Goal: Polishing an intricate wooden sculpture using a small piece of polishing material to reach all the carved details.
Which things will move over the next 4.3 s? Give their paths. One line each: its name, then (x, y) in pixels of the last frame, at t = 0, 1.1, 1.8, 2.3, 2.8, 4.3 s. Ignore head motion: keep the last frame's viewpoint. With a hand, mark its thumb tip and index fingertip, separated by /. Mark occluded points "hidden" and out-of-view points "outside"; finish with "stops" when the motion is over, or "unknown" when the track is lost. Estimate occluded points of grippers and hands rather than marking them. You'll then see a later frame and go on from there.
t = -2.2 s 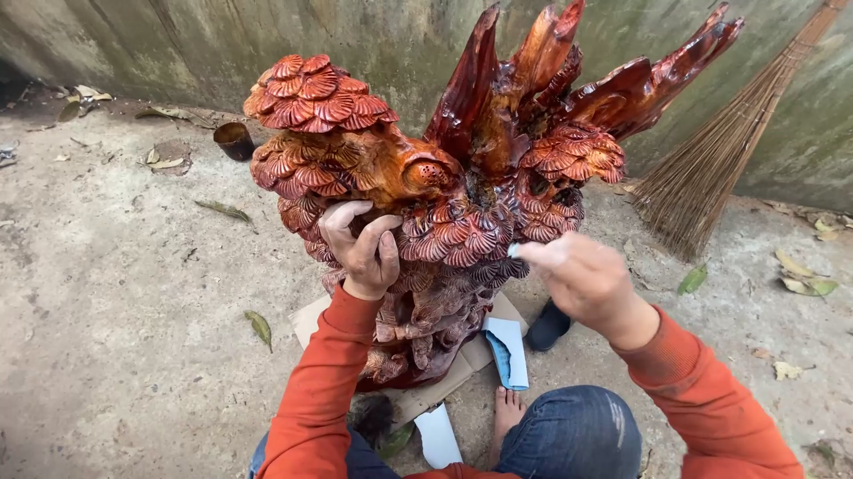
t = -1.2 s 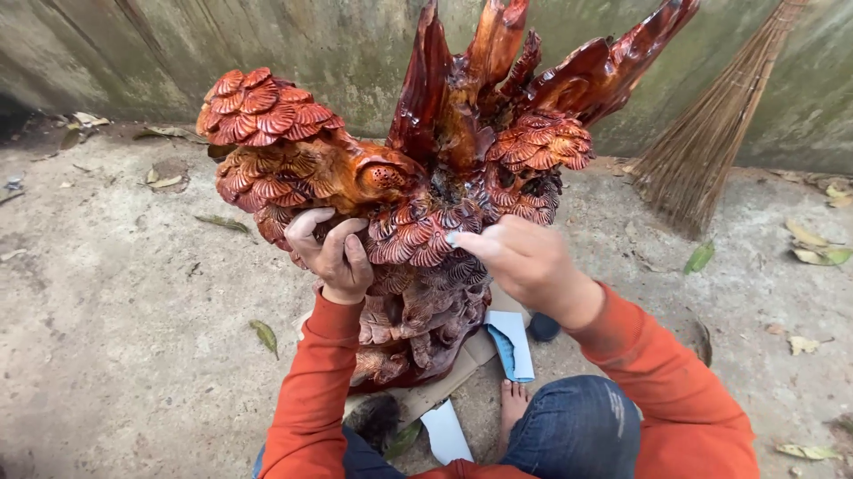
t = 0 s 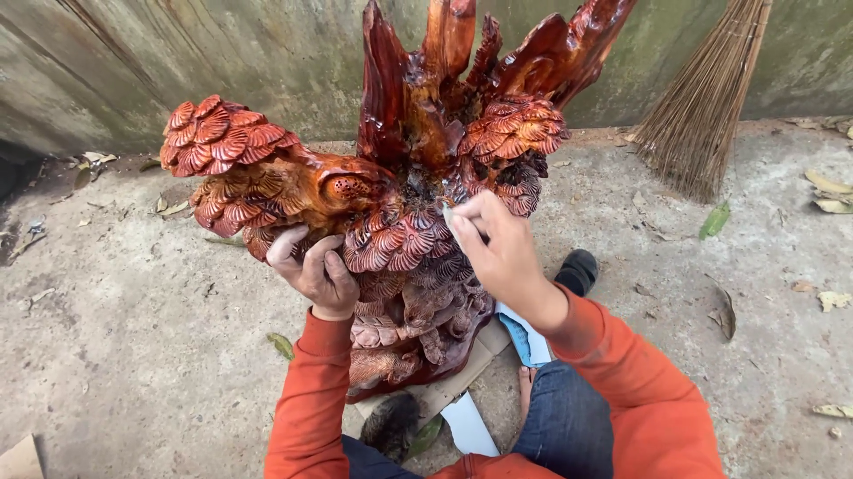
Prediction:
small folded piece of light-blue sandpaper: (448, 213) (441, 272) (428, 254) (416, 197) (453, 228) (442, 200)
right hand: (452, 218)/(443, 217) (454, 277)/(448, 275) (460, 255)/(431, 248) (431, 198)/(429, 204) (466, 236)/(464, 241) (456, 205)/(460, 209)

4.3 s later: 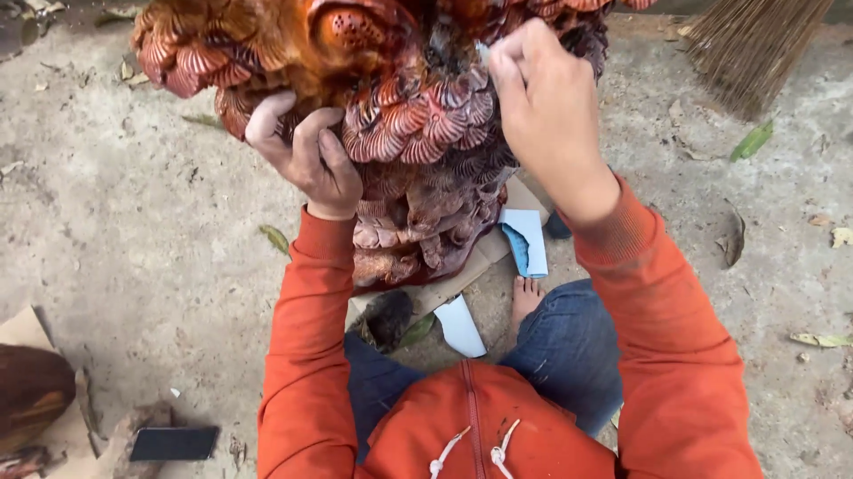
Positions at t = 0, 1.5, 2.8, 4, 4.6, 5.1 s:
small folded piece of light-blue sandpaper: (482, 52) (482, 53) (406, 81) (335, 99) (390, 101) (360, 87)
left hand: (326, 129)/(340, 113) (339, 307)/(348, 294) (272, 255)/(256, 221) (368, 148)/(353, 152) (374, 152)/(363, 154) (376, 147)/(366, 151)
right hand: (502, 59)/(506, 67) (493, 51)/(497, 54) (436, 83)/(419, 80) (365, 64)/(331, 89) (424, 76)/(379, 88) (385, 92)/(381, 95)

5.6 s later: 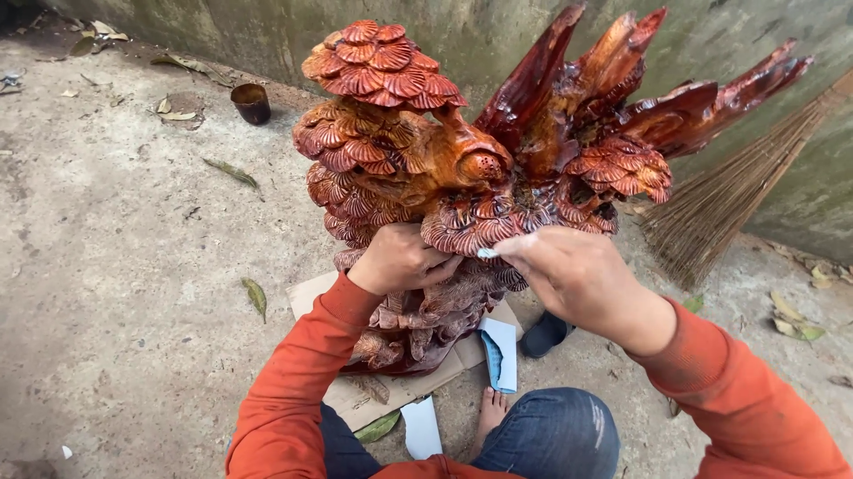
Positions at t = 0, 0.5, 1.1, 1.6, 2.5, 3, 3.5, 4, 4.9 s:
small folded piece of light-blue sandpaper: (486, 253) (486, 226) (481, 234) (493, 246) (489, 236) (480, 232) (507, 234) (534, 249) (557, 230)
left hand: (453, 254)/(442, 256) (453, 256)/(442, 257) (452, 257)/(440, 257) (454, 256)/(443, 259) (454, 258)/(442, 259) (454, 259)/(443, 259) (456, 258)/(441, 262) (455, 259)/(438, 261) (454, 261)/(422, 267)
right hand: (519, 254)/(503, 251) (512, 230)/(500, 224) (513, 236)/(491, 230) (529, 247)/(498, 240) (527, 234)/(491, 228) (511, 226)/(484, 223) (536, 235)/(512, 226) (557, 262)/(536, 244) (571, 244)/(566, 252)

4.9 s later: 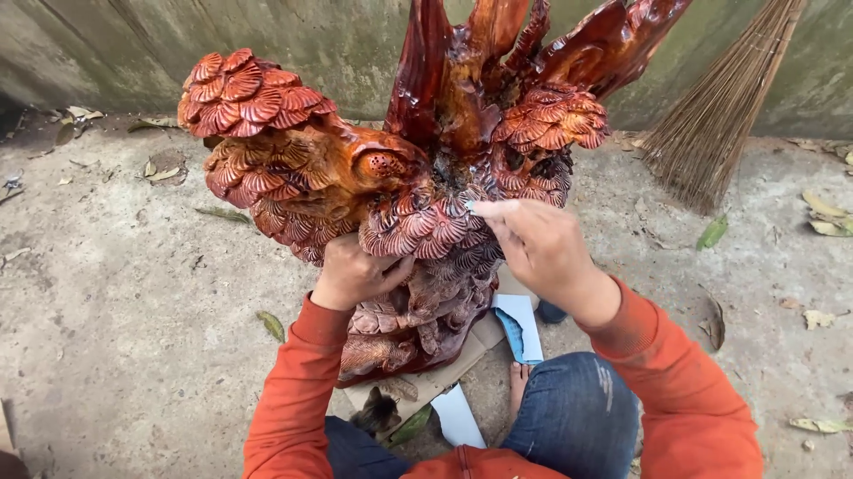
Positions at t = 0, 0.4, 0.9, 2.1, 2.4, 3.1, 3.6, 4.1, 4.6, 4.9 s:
small folded piece of light-blue sandpaper: (472, 205) (489, 224) (470, 199) (443, 289) (422, 278) hidden hidden (468, 286) (478, 309) (475, 305)
left hand: (406, 255)/(380, 270) (402, 257)/(382, 267) (401, 257)/(381, 269) (401, 251)/(383, 263) (403, 252)/(386, 261) (396, 253)/(383, 260) (400, 253)/(381, 263) (468, 301)/(463, 268) (476, 314)/(472, 302) (472, 310)/(465, 299)
right hand: (488, 216)/(490, 224) (505, 229)/(513, 239) (482, 195)/(483, 207) (459, 298)/(461, 246) (432, 294)/(458, 240) (465, 252)/(468, 252) (458, 249)/(460, 252) (484, 285)/(481, 277) (479, 315)/(475, 299) (476, 309)/(474, 300)

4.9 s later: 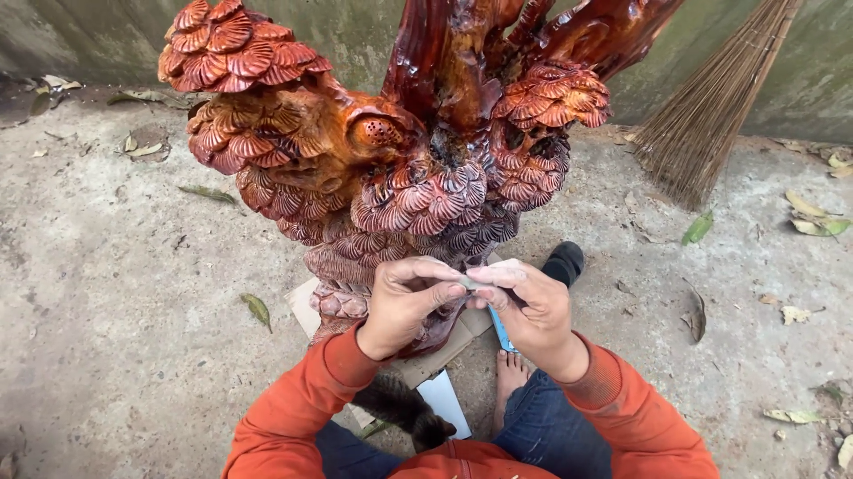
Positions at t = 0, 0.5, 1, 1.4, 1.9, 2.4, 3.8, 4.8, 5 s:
small folded piece of light-blue sandpaper: (469, 283) (495, 275) (480, 280) (480, 287) (474, 267) (464, 267) hidden hidden hidden
left hand: (466, 290)/(459, 278) (472, 276)/(482, 267) (473, 286)/(475, 279) (472, 291)/(472, 285) (465, 276)/(451, 274) (463, 275)/(458, 260) (361, 225)/(363, 216) (411, 228)/(409, 202) (409, 229)/(408, 199)
right hand: (471, 286)/(469, 277) (484, 283)/(490, 268) (488, 279)/(485, 279) (491, 291)/(477, 290) (468, 276)/(459, 267) (465, 282)/(466, 274) (459, 234)/(463, 237) (473, 218)/(471, 224) (468, 232)/(467, 234)

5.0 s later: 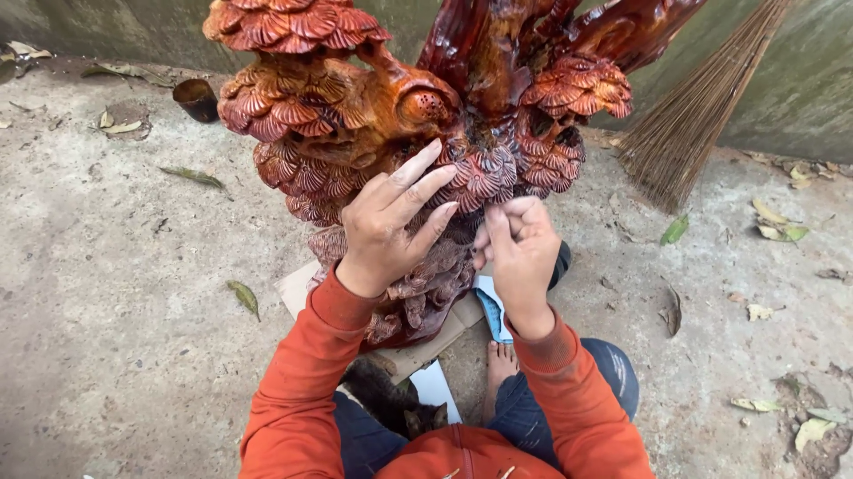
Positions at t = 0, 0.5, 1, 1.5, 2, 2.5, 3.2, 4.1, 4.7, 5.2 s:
small folded piece of light-blue sandpaper: hidden hidden hidden (516, 200) (515, 194) (490, 214) hidden hidden hidden (473, 219)
left hand: (453, 200)/(455, 170) (458, 202)/(457, 171) (457, 201)/(456, 170) (455, 202)/(456, 172) (455, 204)/(456, 174) (454, 201)/(454, 170) (442, 196)/(456, 171) (434, 191)/(452, 174) stops
right hand: (497, 209)/(496, 211) (500, 207)/(497, 211) (499, 212)/(494, 216) (525, 214)/(519, 199) (520, 189)/(522, 188) (501, 227)/(495, 224) (476, 210)/(477, 209) (468, 229)/(456, 225) (462, 220)/(451, 219) (479, 239)/(470, 219)

